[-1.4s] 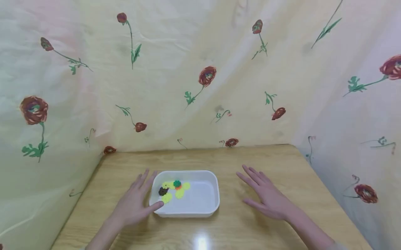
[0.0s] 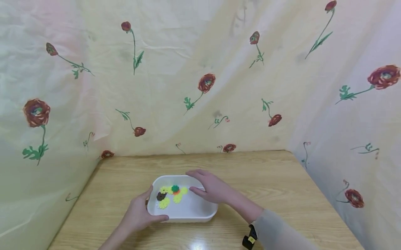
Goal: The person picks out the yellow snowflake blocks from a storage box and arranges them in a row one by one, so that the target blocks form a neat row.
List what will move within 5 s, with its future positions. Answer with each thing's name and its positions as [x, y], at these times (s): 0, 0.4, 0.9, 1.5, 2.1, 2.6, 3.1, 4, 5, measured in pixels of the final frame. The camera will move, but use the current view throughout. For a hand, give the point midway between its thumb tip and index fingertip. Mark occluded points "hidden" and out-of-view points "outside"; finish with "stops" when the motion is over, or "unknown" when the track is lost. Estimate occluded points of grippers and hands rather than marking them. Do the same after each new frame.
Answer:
yellow snowflake block: [184, 191] [184, 191] [183, 190] [184, 192] [187, 194] [186, 193] [190, 187] [202, 180] [216, 178]
right hand: [194, 181] [189, 186] [188, 192] [191, 195] [192, 196] [191, 196] [193, 190] [204, 183] [219, 179]

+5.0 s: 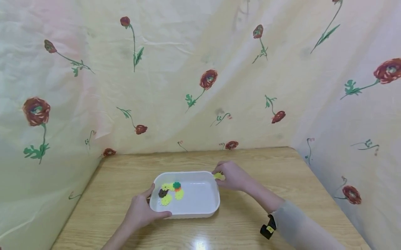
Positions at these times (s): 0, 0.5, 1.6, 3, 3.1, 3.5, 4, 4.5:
yellow snowflake block: [219, 176] [226, 177] [227, 190] [226, 195] stops
right hand: [221, 177] [229, 177] [230, 191] [229, 197] [229, 197] [229, 197] [230, 188] [225, 177]

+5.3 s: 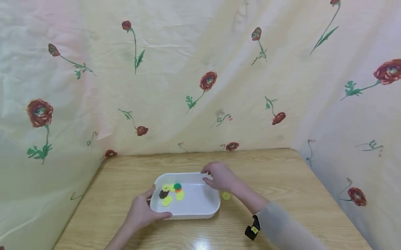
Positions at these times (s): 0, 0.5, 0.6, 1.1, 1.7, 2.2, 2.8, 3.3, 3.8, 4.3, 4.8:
yellow snowflake block: [179, 197] [179, 197] [179, 197] [179, 197] [180, 199] [183, 200] [185, 199] [191, 190] [203, 181] [215, 177] [221, 176]
right hand: [209, 177] [197, 182] [195, 184] [186, 196] [187, 200] [189, 203] [190, 202] [195, 193] [207, 184] [218, 179] [225, 179]

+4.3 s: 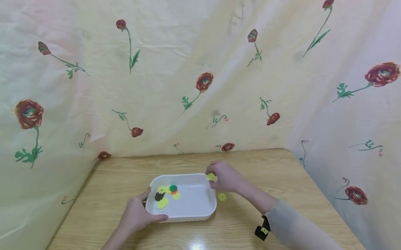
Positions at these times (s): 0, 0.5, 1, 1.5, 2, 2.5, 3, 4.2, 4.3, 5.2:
yellow snowflake block: [212, 177] [218, 177] [223, 179] [226, 180] [229, 182] [232, 184] [232, 186] [231, 193] stops
right hand: [215, 179] [221, 179] [227, 180] [231, 181] [233, 183] [235, 185] [236, 187] [236, 195] stops

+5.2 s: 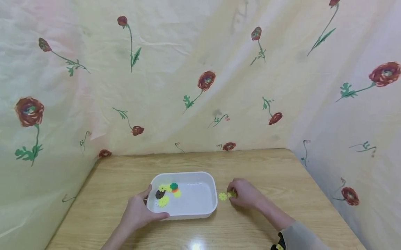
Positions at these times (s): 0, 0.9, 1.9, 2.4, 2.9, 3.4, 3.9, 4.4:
yellow snowflake block: [177, 194] [177, 194] [177, 194] [177, 195] [175, 194] [177, 196] [179, 197] [189, 191]
right hand: [236, 195] [207, 180] [184, 196] [182, 198] [184, 198] [186, 198] [189, 201] [194, 195]

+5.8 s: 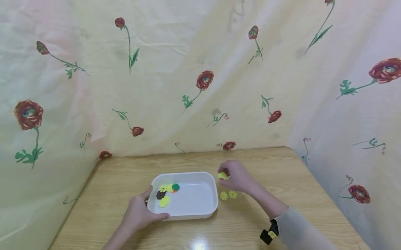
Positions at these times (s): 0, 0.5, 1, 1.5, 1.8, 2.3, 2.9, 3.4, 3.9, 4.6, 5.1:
yellow snowflake block: [223, 176] [232, 176] [238, 178] [241, 183] [242, 186] [242, 191] stops
right hand: [227, 177] [235, 177] [242, 179] [245, 185] [246, 188] [247, 193] [246, 194] [247, 195] [245, 190] [231, 175] [216, 173]

